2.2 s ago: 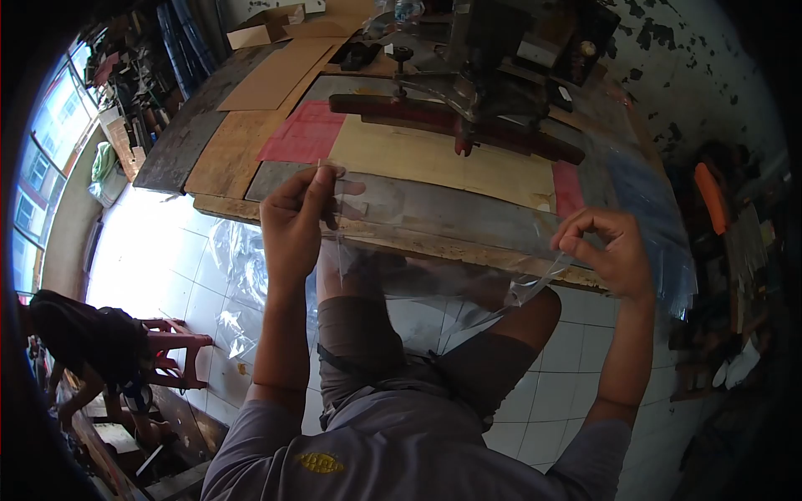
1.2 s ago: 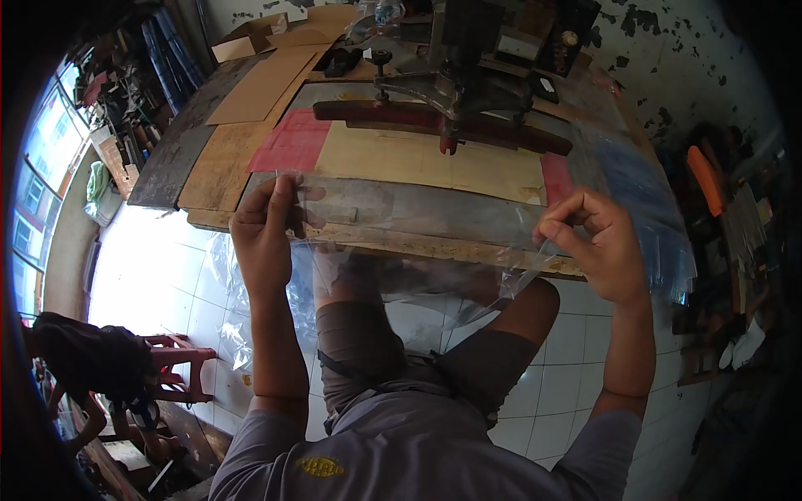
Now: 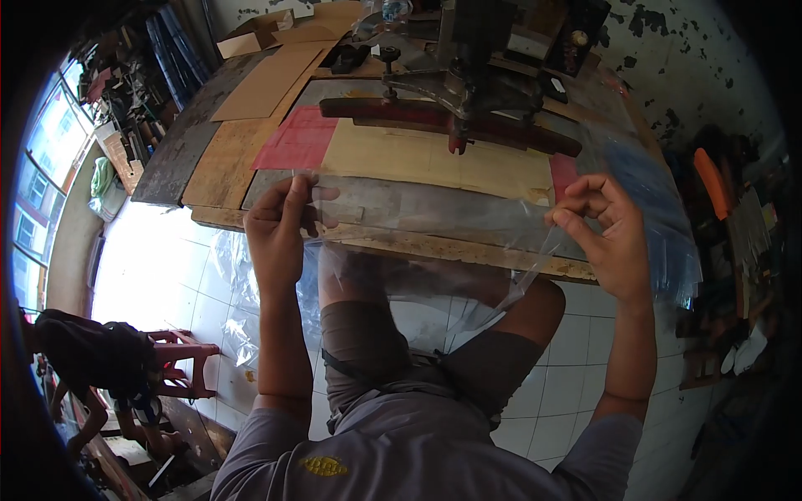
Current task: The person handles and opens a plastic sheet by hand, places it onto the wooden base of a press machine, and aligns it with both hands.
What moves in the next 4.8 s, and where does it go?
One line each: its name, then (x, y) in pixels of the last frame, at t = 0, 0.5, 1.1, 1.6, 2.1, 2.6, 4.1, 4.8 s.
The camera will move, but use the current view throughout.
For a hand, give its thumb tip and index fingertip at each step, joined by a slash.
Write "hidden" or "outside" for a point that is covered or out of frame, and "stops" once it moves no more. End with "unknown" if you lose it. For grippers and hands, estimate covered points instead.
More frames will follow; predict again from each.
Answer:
clear plastic sheet: (429, 257) (453, 263) (453, 244) (450, 247) (448, 242) (446, 240) (457, 230) (459, 227)
left hand: (299, 180)/(314, 181) (369, 158)/(368, 169) (375, 144)/(370, 151) (382, 144)/(375, 144) (381, 149)/(378, 146) (377, 153)/(378, 148) (384, 144)/(388, 138) (384, 144)/(387, 137)
right hand: (562, 213)/(569, 193) (539, 179)/(544, 172) (532, 166)/(536, 162) (520, 169)/(526, 165) (518, 172)/(521, 166) (519, 171)/(518, 166) (536, 171)/(526, 157) (532, 167)/(524, 157)

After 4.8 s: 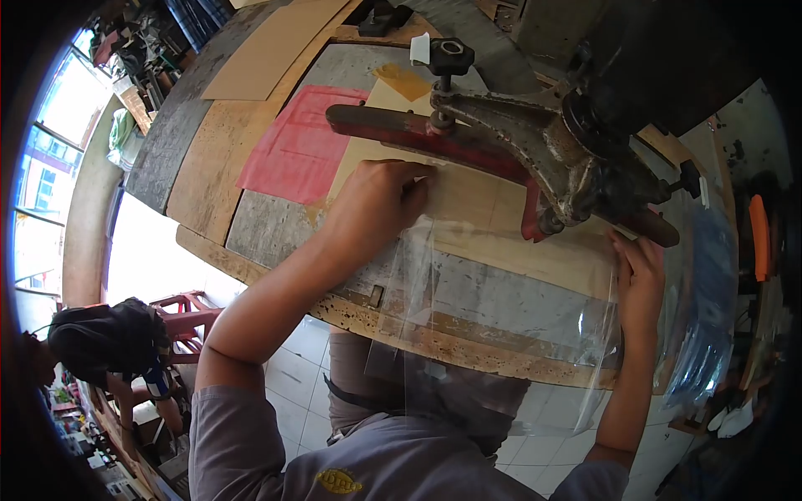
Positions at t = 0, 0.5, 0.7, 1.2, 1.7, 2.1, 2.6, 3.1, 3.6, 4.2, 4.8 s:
left hand: (424, 186)/(431, 169) (422, 183)/(429, 171) (424, 183)/(430, 170) (428, 187)/(430, 173) (424, 183)/(432, 168) (422, 200)/(420, 190) (338, 323)/(332, 293) (367, 298)/(325, 299) stops
right hand: (622, 249)/(616, 231) (625, 252)/(619, 231) (626, 251)/(620, 230) (621, 254)/(615, 234) (622, 253)/(618, 234) (625, 261)/(621, 245) (633, 370)/(640, 348) (597, 391)/(627, 371) stops

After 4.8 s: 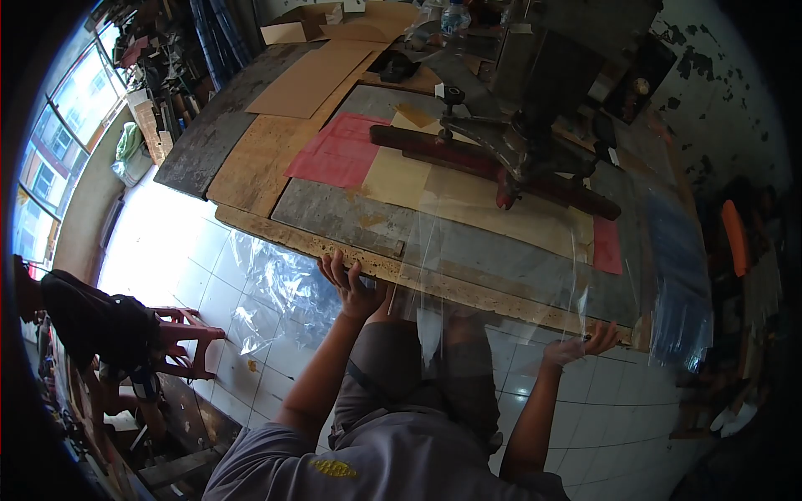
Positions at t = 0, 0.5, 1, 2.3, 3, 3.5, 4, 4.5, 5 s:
clear plastic sheet: (499, 269) (499, 269) (499, 269) (496, 262) (495, 266) (496, 264) (503, 288) (487, 285) (486, 286)
left hand: (382, 271)/(355, 261) (382, 271)/(355, 261) (383, 271)/(355, 261) (421, 207)/(429, 187) (427, 210)/(432, 189) (428, 217)/(430, 191) (429, 249)/(421, 230) (407, 230)/(408, 225) (408, 232)/(407, 212)
right hand: (582, 340)/(602, 320) (580, 340)/(601, 320) (580, 338)/(602, 320) (589, 230)/(587, 222) (582, 231)/(582, 221) (593, 236)/(589, 225) (611, 288)/(615, 275) (594, 289)/(598, 279) (595, 290)/(598, 280)

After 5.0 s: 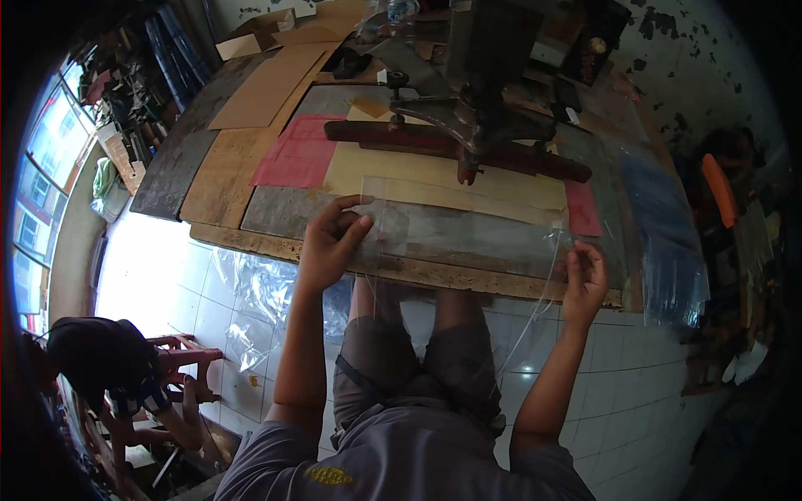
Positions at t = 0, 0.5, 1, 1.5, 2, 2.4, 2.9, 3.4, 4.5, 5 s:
left hand: (368, 220)/(367, 201) (370, 226)/(356, 183) (370, 227)/(357, 182) (370, 226)/(357, 183) (371, 226)/(358, 183) (371, 225)/(358, 184) (372, 224)/(359, 183) (371, 225)/(358, 184) (370, 227)/(360, 189) (369, 224)/(355, 182)

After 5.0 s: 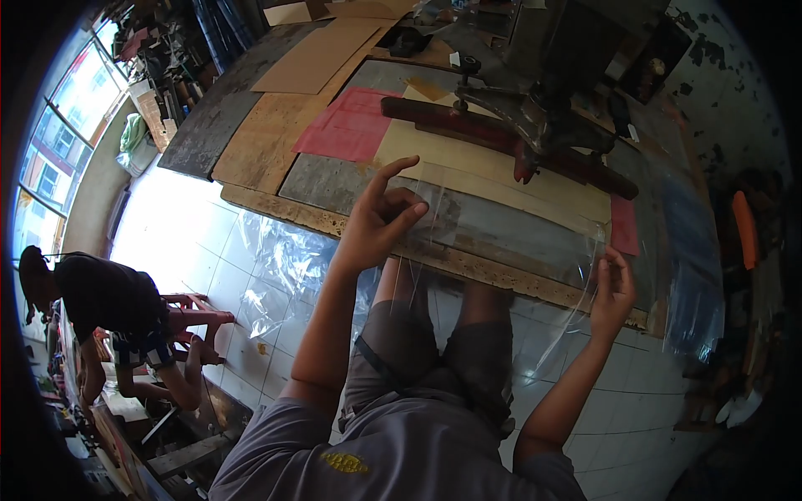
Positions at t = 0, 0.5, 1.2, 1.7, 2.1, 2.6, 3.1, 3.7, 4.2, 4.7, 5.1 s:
left hand: (424, 209)/(414, 163) (426, 213)/(416, 165) (425, 214)/(415, 166) (421, 208)/(420, 182) (413, 199)/(413, 204) (408, 198)/(411, 202) (408, 197)/(409, 200) (408, 197)/(409, 200) (411, 198)/(412, 195) (413, 198)/(415, 183) (416, 198)/(414, 178)

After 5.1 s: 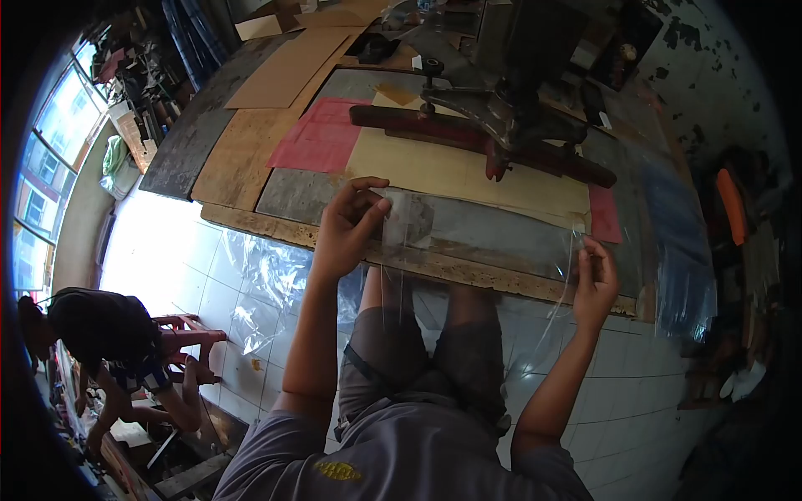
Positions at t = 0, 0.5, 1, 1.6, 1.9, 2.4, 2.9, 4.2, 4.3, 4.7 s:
clear plastic sheet: (474, 266) (477, 268) (487, 282) (570, 326) (566, 348) (502, 384) (502, 453) (463, 403) (463, 402) (495, 390)
left hand: (386, 205)/(383, 184) (387, 203)/(384, 183) (389, 207)/(382, 183) (478, 403)/(478, 377) (476, 403)/(477, 391) (396, 384)/(395, 407) (191, 329)/(245, 308) (507, 389)/(525, 379) (506, 387)/(528, 375) (503, 376)/(522, 360)
right hand: (585, 251)/(585, 241) (585, 250)/(585, 240) (604, 263)/(597, 261) (681, 367)/(670, 348) (679, 385)/(667, 368) (637, 365)/(647, 355) (690, 443)/(698, 403) (521, 392)/(538, 365) (525, 387)/(539, 362) (547, 369)/(553, 356)

